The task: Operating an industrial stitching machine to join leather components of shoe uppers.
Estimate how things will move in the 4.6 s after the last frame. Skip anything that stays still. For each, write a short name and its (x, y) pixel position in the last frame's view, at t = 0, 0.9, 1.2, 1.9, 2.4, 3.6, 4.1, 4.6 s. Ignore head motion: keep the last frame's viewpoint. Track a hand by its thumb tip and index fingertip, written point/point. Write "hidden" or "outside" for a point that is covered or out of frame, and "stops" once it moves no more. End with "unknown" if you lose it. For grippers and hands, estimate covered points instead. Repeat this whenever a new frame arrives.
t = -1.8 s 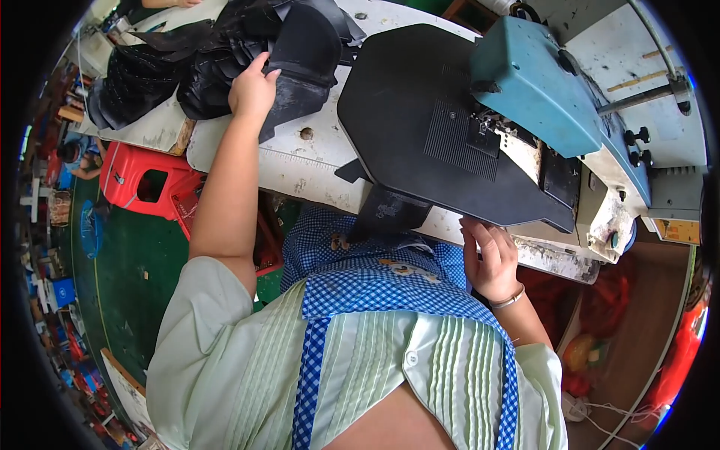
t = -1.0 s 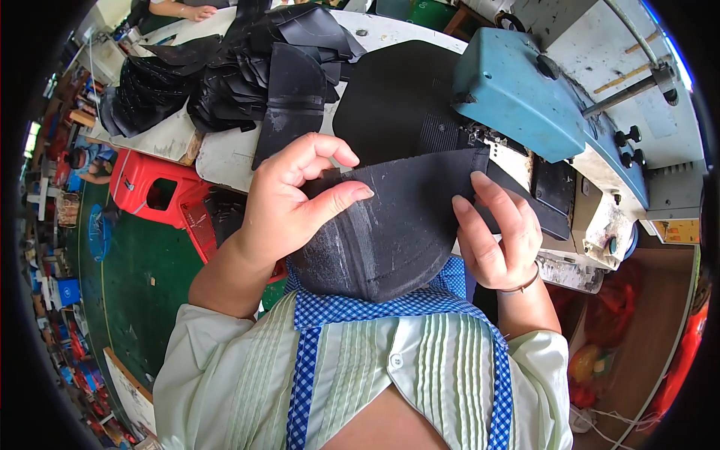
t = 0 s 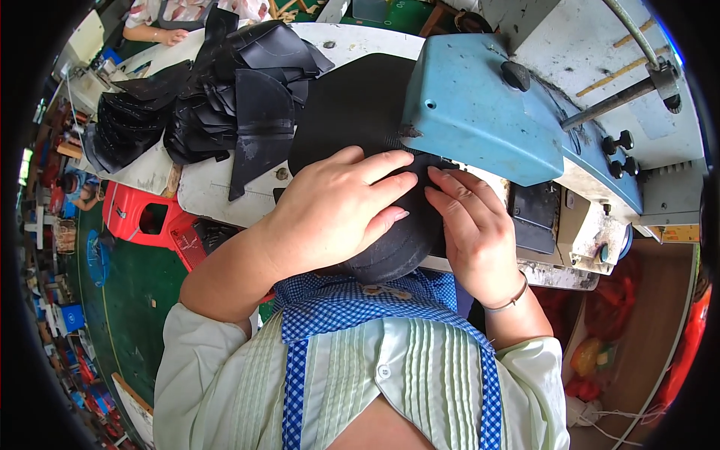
black leather shoe upper: (388, 238) (393, 227) (393, 227) (384, 224) (370, 217) (368, 196) (371, 190) (370, 179)
left hand: (391, 214)/(408, 179) (392, 206)/(403, 173) (391, 204)/(404, 172) (390, 192)/(402, 163) (388, 177)/(403, 157) (387, 195)/(406, 165) (405, 196)/(413, 180) (415, 208)/(420, 168)
right hand: (445, 223)/(436, 188) (447, 209)/(436, 184) (449, 202)/(439, 188) (449, 202)/(437, 184) (450, 203)/(436, 184) (451, 206)/(436, 186) (454, 202)/(441, 178) (456, 200)/(440, 171)

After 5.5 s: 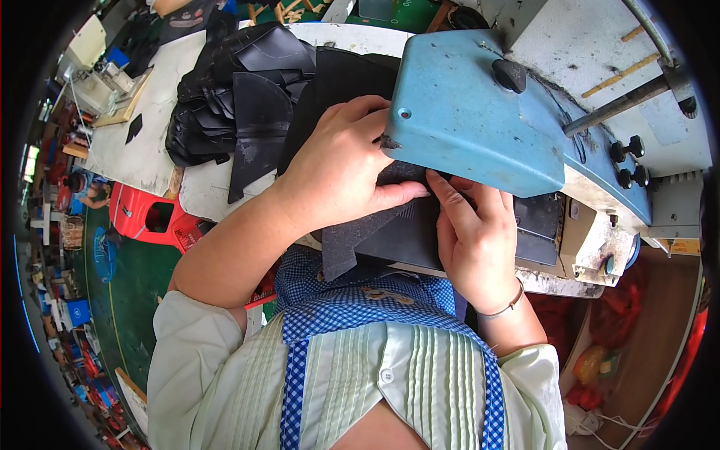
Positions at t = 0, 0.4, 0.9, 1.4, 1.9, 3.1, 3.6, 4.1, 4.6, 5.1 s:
black leather shoe upper: (358, 169) (355, 152) (337, 177) (325, 229) (344, 258) hidden hidden hidden hidden hidden
black leather shoe upper: (261, 128) (261, 128) (261, 128) (260, 130) (243, 136) (373, 256) (376, 246) stops
left hand: (414, 194)/(406, 147) (411, 176)/(405, 130) (360, 213)/(370, 148) (235, 130)/(234, 128) (225, 133)/(221, 127) (366, 246)/(389, 202) (359, 228)/(390, 191) (361, 219)/(394, 184) (357, 212)/(391, 183) (365, 216)/(396, 186)
right hand: (453, 208)/(433, 169) (455, 207)/(436, 171) (422, 242)/(439, 183) (364, 284)/(350, 279) (408, 269)/(394, 262) (432, 241)/(415, 197) (440, 227)/(426, 189) (440, 226)/(425, 195) (430, 227)/(420, 189) (445, 217)/(430, 196)

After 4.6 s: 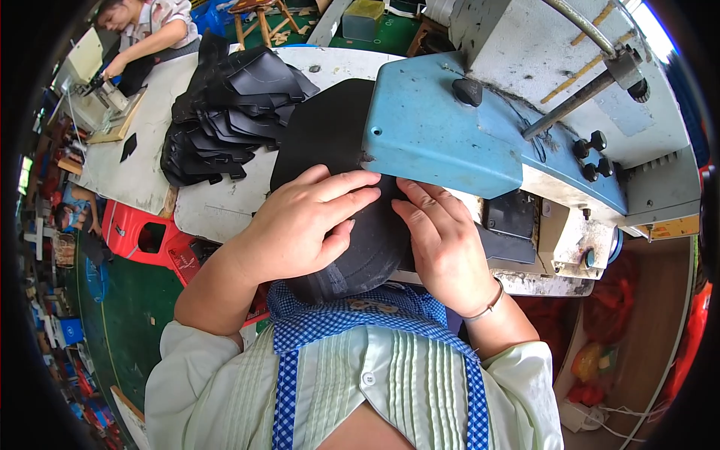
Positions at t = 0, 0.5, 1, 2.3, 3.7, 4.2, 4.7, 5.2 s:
black leather shoe upper: (360, 245) (361, 250) (365, 250) (354, 233) (348, 209) (350, 203) (343, 194) (341, 180)
left hand: (343, 224)/(373, 196) (350, 228)/(377, 199) (357, 225)/(381, 194) (358, 204)/(388, 173) (366, 223)/(381, 191) (381, 223)/(388, 199) (390, 222)/(389, 181) (387, 202)/(385, 164)
right hand: (411, 235)/(399, 201) (424, 226)/(408, 206) (430, 224)/(406, 197) unknown

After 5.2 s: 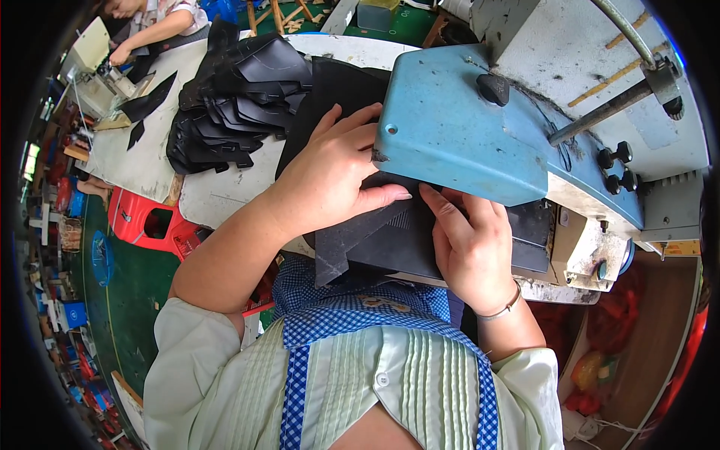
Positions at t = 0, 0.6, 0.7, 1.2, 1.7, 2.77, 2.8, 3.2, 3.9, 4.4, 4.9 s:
black leather shoe upper: (351, 174) (325, 132) (339, 184) (331, 230) (309, 258) hidden hidden hidden hidden hidden hidden
stack of black leather uppers: (238, 106) (238, 106) (238, 106) (238, 106) (238, 106) (266, 95) (262, 97) (251, 104) (255, 136) (232, 131) (232, 131)
black leather shoe upper: hidden hidden hidden hidden hidden hidden hidden hidden (241, 148) (232, 164) (331, 273)
left hand: (399, 199)/(399, 159) (361, 151)/(366, 108) (356, 205)/(366, 158) (327, 111)/(321, 110) (208, 156)/(207, 170) (270, 86)/(229, 79) (267, 92)/(224, 85) (233, 102)/(243, 94) (267, 147)/(250, 137) (201, 154)/(199, 141) (322, 222)/(333, 184)
right hand: (449, 219)/(427, 184) (445, 220)/(434, 189) (424, 239)/(420, 195) (396, 281)/(370, 219) (354, 297)/(322, 291) (286, 150)/(304, 99) (283, 139)/(306, 90) (279, 104)/(290, 83) (328, 196)/(330, 179) (340, 276)/(304, 280) (410, 276)/(397, 248)

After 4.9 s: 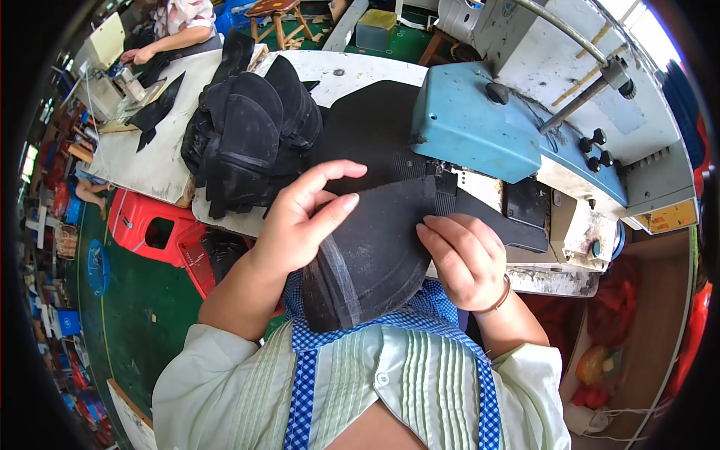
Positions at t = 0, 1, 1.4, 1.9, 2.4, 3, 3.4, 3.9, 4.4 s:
black leather shoe upper: (362, 253) (387, 244) (386, 240) (384, 227) (379, 219) (377, 207) (380, 201) (386, 195) (381, 189)
left hand: (354, 208)/(364, 175) (412, 226)/(411, 187) (405, 225)/(419, 185) (402, 207)/(416, 169) (399, 202)/(411, 170) (394, 209)/(411, 182) (397, 213)/(416, 182) (408, 212)/(419, 189) (420, 221)/(421, 183)
right hand: (431, 256)/(422, 226) (443, 221)/(435, 194) (448, 221)/(441, 195) (450, 214)/(439, 195) (451, 213)/(440, 194) (451, 216)/(440, 194) (452, 215)/(441, 192) stops

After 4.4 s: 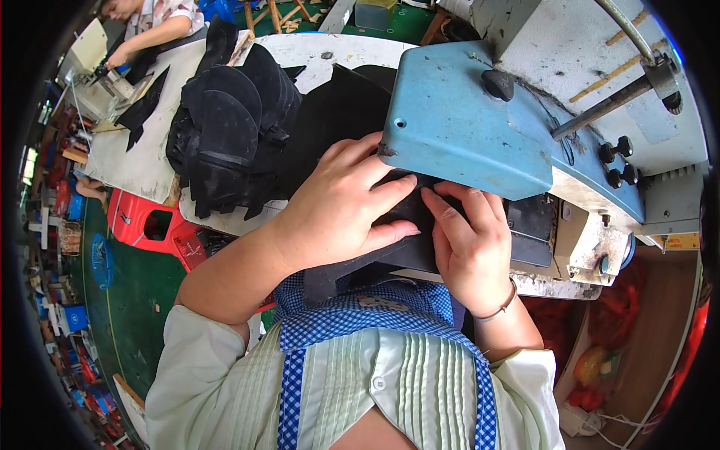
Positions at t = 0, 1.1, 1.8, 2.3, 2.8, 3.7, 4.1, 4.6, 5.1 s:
black leather shoe upper: (360, 193) (355, 166) (342, 200) (343, 256) (352, 265) hidden hidden hidden hidden
black leather shoe upper: (225, 148) (225, 148) (225, 148) (238, 147) (233, 137) (357, 254) (361, 259) (364, 246) (356, 234)
left hand: (405, 229)/(406, 186) (411, 202)/(410, 148) (350, 254)/(363, 163) (224, 149)/(207, 151) (227, 140)/(200, 140) (392, 261)/(395, 197) (395, 245)/(396, 186) (385, 229)/(394, 175) (384, 211)/(399, 163)
right hand: (442, 222)/(430, 192) (442, 217)/(432, 183) (395, 272)/(386, 190) (385, 268)/(373, 262) (395, 285)/(371, 271) (435, 229)/(418, 200) (435, 224)/(423, 193) stops

